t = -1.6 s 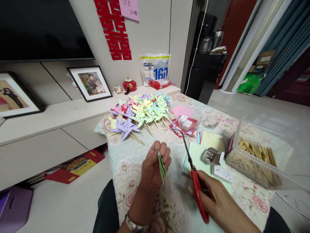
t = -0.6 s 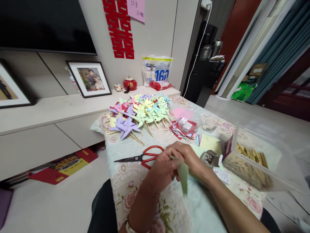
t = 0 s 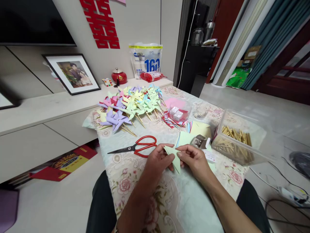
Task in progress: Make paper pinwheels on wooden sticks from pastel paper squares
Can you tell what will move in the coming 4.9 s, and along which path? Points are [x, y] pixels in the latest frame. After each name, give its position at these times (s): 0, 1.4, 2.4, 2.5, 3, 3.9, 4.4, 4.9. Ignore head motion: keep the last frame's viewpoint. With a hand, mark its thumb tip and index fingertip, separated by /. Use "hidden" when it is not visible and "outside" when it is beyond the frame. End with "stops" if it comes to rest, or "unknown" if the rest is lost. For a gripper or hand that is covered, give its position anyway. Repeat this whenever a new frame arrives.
light green pinwheel paper: [174, 157] [174, 156] [176, 152] [173, 152] [173, 150] [178, 147] [175, 150] [169, 149]
left hand: [176, 155]/[173, 147] [174, 153]/[171, 151] [175, 155]/[170, 150] [177, 157]/[172, 150] [170, 150]/[171, 152] [172, 148]/[173, 148] [179, 150]/[175, 143] [173, 148]/[169, 144]
right hand: [176, 152]/[176, 151] [185, 151]/[177, 158] [178, 153]/[179, 138] [178, 153]/[180, 137] [180, 151]/[182, 136] [184, 146]/[190, 133] [182, 148]/[186, 135] [181, 152]/[182, 140]

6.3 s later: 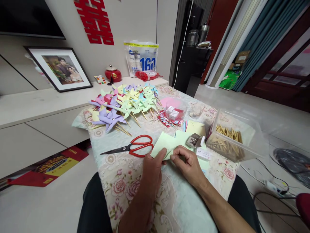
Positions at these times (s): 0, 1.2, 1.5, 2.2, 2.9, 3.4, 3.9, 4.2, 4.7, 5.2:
light green pinwheel paper: [166, 146] [168, 147] [167, 147] [169, 151] [171, 155] [174, 152] [172, 156] [166, 153] stops
right hand: [171, 156]/[173, 161] [171, 153]/[174, 159] [171, 153]/[173, 159] [187, 145]/[186, 130] [171, 161]/[172, 135] [176, 155]/[179, 132] [174, 157]/[177, 134] [177, 153]/[184, 131] [175, 161]/[168, 161] [173, 166]/[167, 167]

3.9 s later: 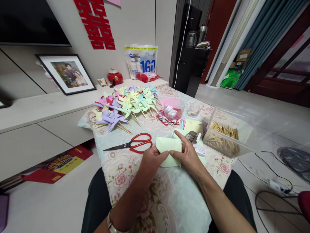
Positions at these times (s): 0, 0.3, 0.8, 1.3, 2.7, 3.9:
light green pinwheel paper: [169, 151] [162, 148] [161, 148] [161, 148] [163, 151] [165, 157]
left hand: [172, 152]/[171, 149] [166, 148]/[166, 147] [164, 148]/[164, 147] [165, 149]/[164, 149] [168, 153]/[168, 151] [164, 160]/[165, 161]
right hand: [169, 152]/[174, 131] [172, 148]/[180, 128] [170, 155]/[163, 155] [168, 159]/[163, 160] [171, 155]/[172, 160] [176, 150]/[173, 134]

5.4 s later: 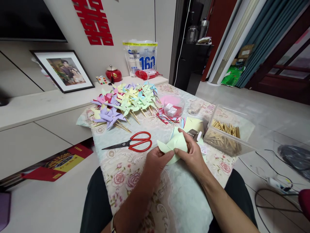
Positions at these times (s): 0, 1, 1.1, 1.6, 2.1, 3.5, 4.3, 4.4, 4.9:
light green pinwheel paper: [174, 148] [162, 147] [162, 147] [163, 150] [164, 152] [164, 152] [167, 160] stops
left hand: [177, 151]/[174, 146] [164, 145]/[164, 146] [165, 146]/[164, 146] [167, 152]/[166, 150] [169, 154]/[169, 151] [170, 155]/[168, 153] [163, 163]/[164, 165] [162, 163]/[162, 163] [163, 163]/[166, 162]
right hand: [174, 149]/[178, 129] [172, 154]/[166, 155] [171, 154]/[166, 156] [169, 156]/[170, 159] [170, 155]/[172, 160] [171, 156]/[173, 160] [169, 161]/[166, 138] stops

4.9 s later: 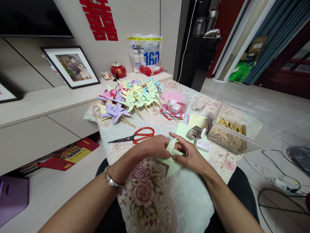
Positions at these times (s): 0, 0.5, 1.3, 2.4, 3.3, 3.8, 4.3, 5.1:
light green pinwheel paper: [172, 155] [174, 148] [167, 146] [166, 147] [166, 147] [168, 148] stops
left hand: [166, 157]/[169, 156] [173, 144]/[173, 145] [168, 144]/[168, 142] [165, 145]/[164, 146] [169, 149]/[169, 148] [173, 150]/[173, 149] stops
right hand: [174, 157]/[169, 134] [176, 147]/[179, 125] [177, 146]/[176, 129] [175, 150]/[167, 149] [172, 154]/[168, 155] [174, 151]/[173, 156] [176, 153]/[176, 155] [176, 152]/[176, 155]

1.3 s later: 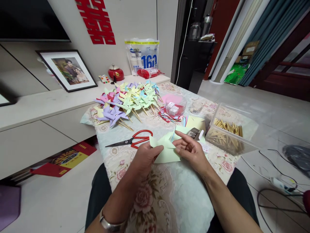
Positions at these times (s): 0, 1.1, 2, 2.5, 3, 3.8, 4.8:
light green pinwheel paper: [165, 149] [164, 150] [164, 150] [167, 151] [166, 152] [167, 152] [169, 131]
left hand: [166, 147]/[166, 145] [163, 149]/[162, 149] [167, 152]/[167, 150] [172, 153]/[171, 151] [170, 152]/[168, 153] [171, 153]/[170, 151] [171, 131]/[167, 132]
right hand: [176, 149]/[174, 132] [173, 153]/[166, 152] [170, 157]/[166, 158] [172, 154]/[172, 159] [174, 155]/[175, 158] [174, 155]/[174, 157] [209, 135]/[206, 133]

